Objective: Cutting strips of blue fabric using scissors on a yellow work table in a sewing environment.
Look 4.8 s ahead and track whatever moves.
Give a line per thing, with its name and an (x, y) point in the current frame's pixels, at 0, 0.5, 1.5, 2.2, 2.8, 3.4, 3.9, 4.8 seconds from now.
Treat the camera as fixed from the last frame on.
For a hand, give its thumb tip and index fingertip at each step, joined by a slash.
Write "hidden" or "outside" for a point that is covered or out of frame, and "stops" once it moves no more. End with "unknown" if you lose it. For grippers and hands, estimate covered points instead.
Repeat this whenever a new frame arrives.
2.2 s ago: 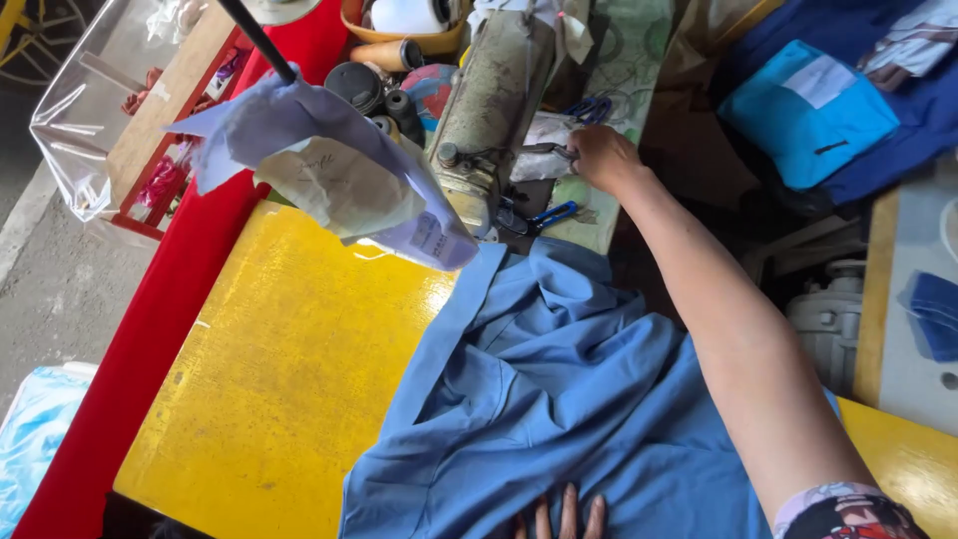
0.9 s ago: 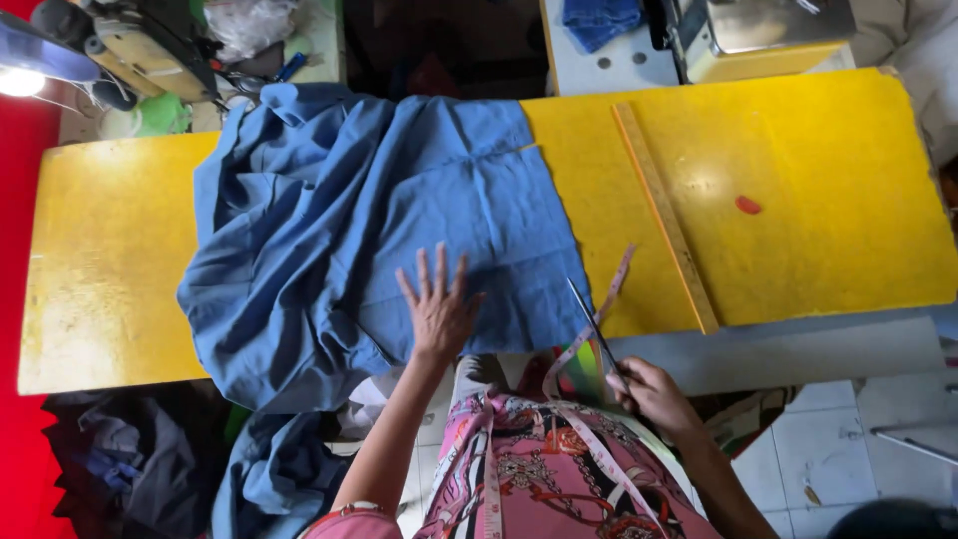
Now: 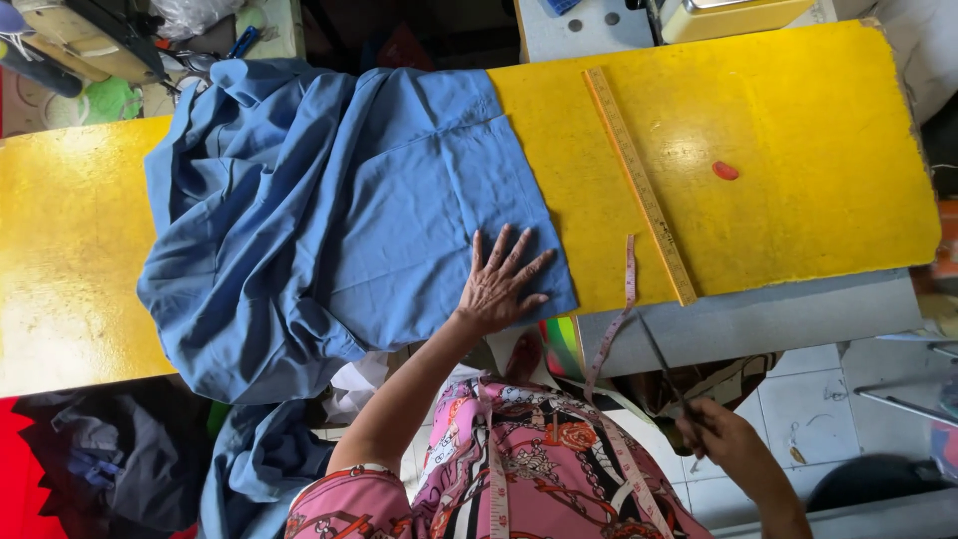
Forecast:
black-handled scissors: (672, 383) (658, 473) (584, 331) (581, 351) (561, 389) (559, 385) (552, 373) (547, 343)
blue fabric garment: (352, 228) (356, 221) (359, 214) (381, 208) (381, 208) (326, 226) (328, 215) (328, 215)
left hand: (549, 300)/(554, 252) (551, 294)/(546, 241) (494, 258)/(484, 213) (505, 300)/(499, 249) (502, 286)/(489, 235) stops
right hand: (691, 427)/(676, 424) (682, 507)/(682, 509) (594, 373)/(590, 365) (593, 375)/(593, 370) (562, 431)/(558, 424) (570, 425)/(558, 437) (568, 412)/(558, 432) (555, 393)/(547, 386)

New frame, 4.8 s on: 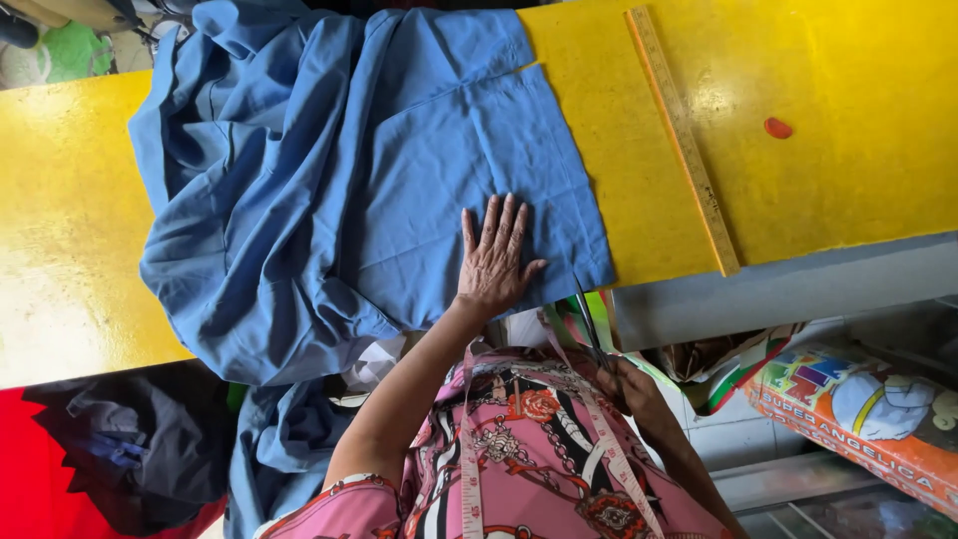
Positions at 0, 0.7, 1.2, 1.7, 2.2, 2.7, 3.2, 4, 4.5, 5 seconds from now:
black-handled scissors: (588, 322) (584, 323) (583, 323) (585, 326) (584, 326) (584, 326) (585, 325) (583, 316) (579, 300) (581, 296)
right hand: (601, 375)/(587, 365) (585, 363)/(586, 372) (583, 364)/(587, 372) (584, 365)/(587, 372) (582, 366)/(585, 372) (582, 366)/(584, 373) (586, 361)/(590, 372) (581, 357)/(587, 366) (580, 335)/(585, 349) (583, 330)/(588, 346)

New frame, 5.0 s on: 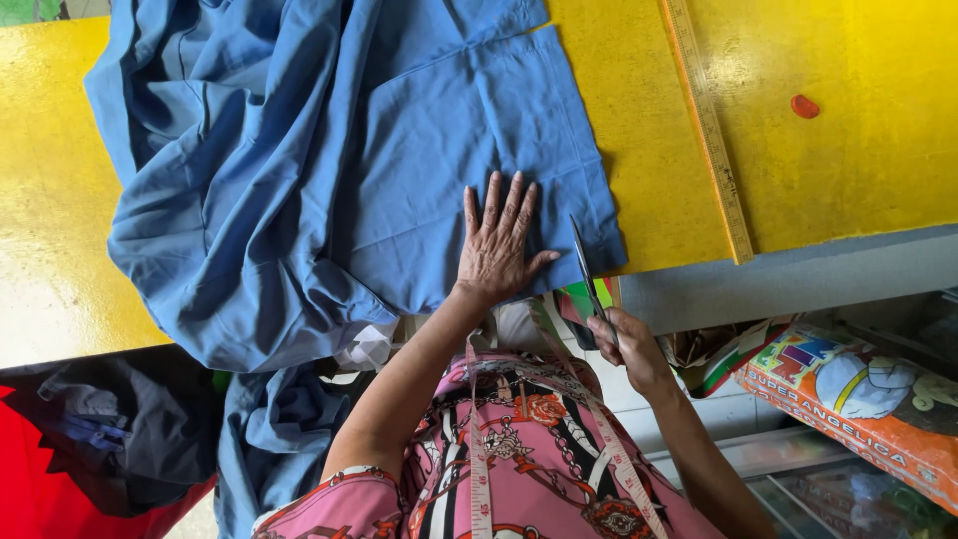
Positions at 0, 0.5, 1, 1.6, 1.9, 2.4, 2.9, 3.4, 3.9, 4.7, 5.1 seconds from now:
black-handled scissors: (590, 283) (587, 275) (583, 265) (580, 252) (577, 237) (576, 231) (573, 225) (570, 210) (571, 211) (563, 191) (561, 187)
right hand: (591, 318)/(595, 334) (586, 312)/(592, 322) (583, 303)/(589, 310) (577, 285)/(584, 292) (575, 269)/(583, 283) (574, 264)/(585, 277) (573, 259)/(582, 266) (571, 241)/(577, 258) (571, 244)/(580, 255) (562, 219)/(570, 235) (560, 218)/(570, 231)

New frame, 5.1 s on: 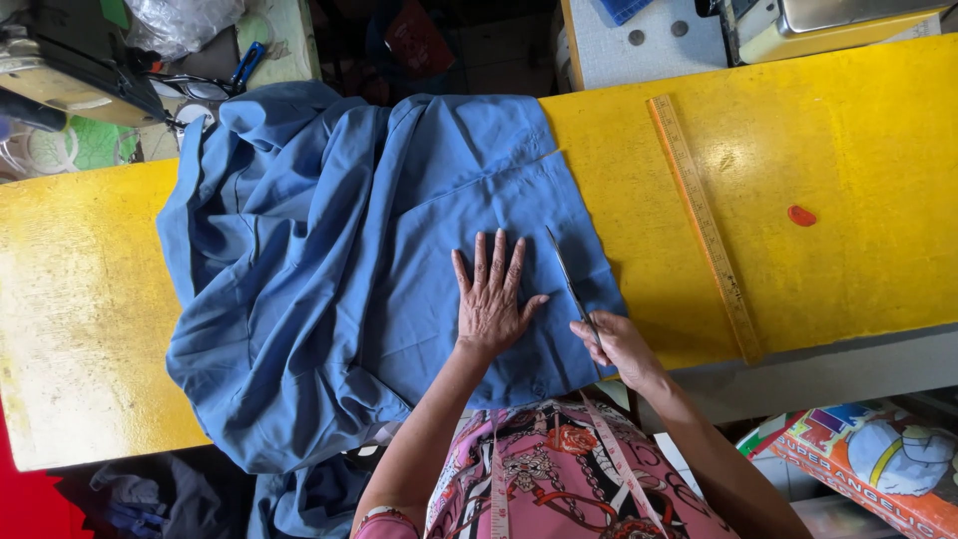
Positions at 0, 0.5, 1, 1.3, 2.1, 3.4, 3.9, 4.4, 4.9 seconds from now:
black-handled scissors: (573, 295) (570, 284) (567, 273) (567, 272) (565, 260) (554, 235) (551, 229) (547, 220) (543, 210)
right hand: (573, 325)/(583, 335) (569, 317)/(579, 326) (563, 305)/(573, 312) (566, 305)/(576, 313) (561, 294)/(573, 303) (548, 263)/(562, 275) (545, 258)/(558, 265) (538, 245)/(554, 255) (537, 231)/(552, 245)

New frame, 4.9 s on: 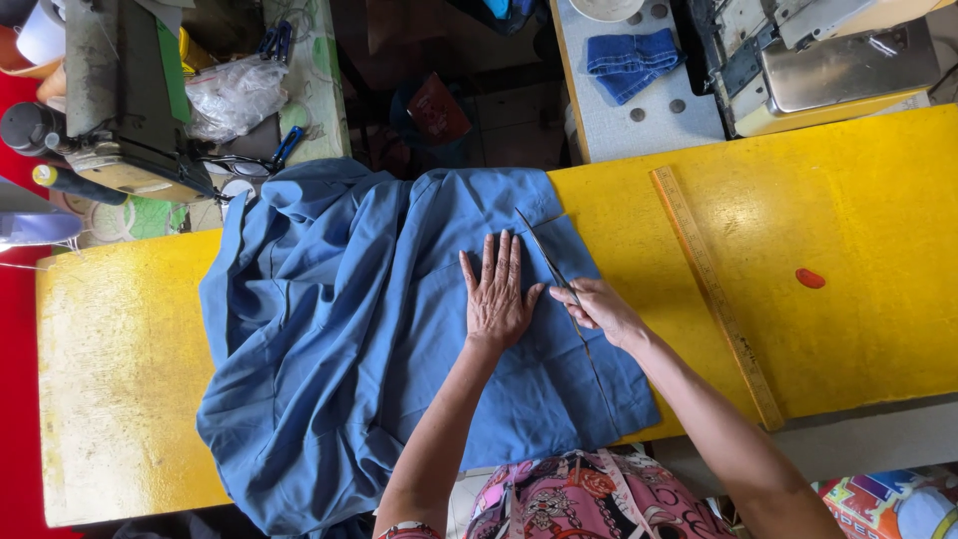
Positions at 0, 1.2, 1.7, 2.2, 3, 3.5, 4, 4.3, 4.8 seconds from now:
black-handled scissors: (557, 274) (553, 263) (598, 297) (691, 259) (697, 276) (697, 276) (692, 266) (697, 277) (667, 393)
left hand: (544, 285)/(517, 238) (545, 283)/(518, 237) (535, 281)/(507, 234) (481, 280)/(452, 240) (506, 355)/(475, 307) (550, 391)/(519, 342) (567, 332)/(552, 283) (573, 345)/(552, 284) (580, 357)/(551, 284)
right hand: (552, 291)/(567, 304) (547, 282)/(565, 290) (596, 324)/(623, 340) (699, 299)/(709, 292) (547, 326)/(563, 282) (580, 392)/(595, 347) (692, 306)/(707, 282) (703, 312)/(712, 296) (658, 433)/(659, 437)

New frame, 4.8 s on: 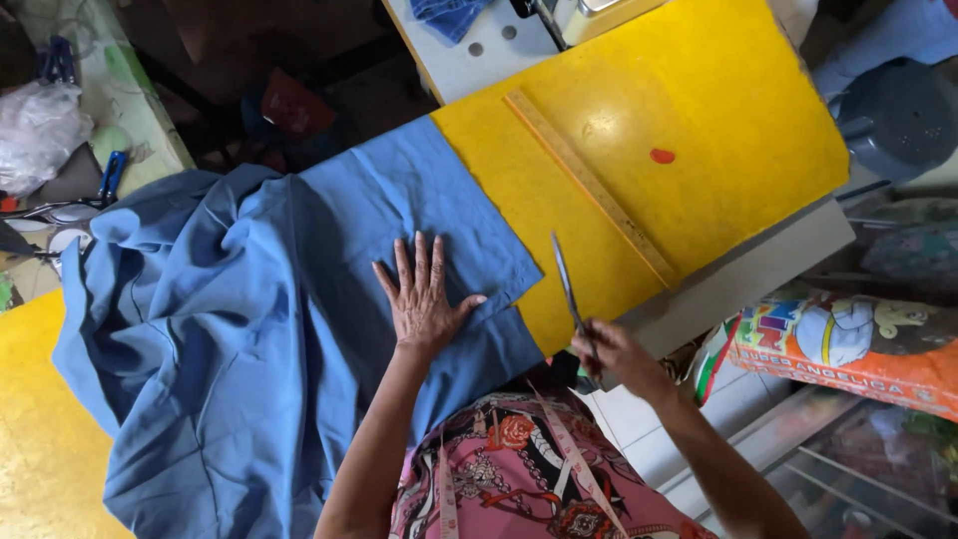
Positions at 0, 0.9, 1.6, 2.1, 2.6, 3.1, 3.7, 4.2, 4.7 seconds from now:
black-handled scissors: (572, 304) (549, 342) (531, 323) (526, 324) (518, 311) (517, 310) (510, 299) (506, 290) (503, 289)
right hand: (577, 342)/(580, 346) (575, 373)/(584, 388) (548, 353)/(560, 362) (538, 358)/(548, 366) (529, 341)/(538, 354) (528, 345)/(537, 352) (521, 332)/(531, 340) (518, 324)/(528, 336) (514, 322)/(526, 329)

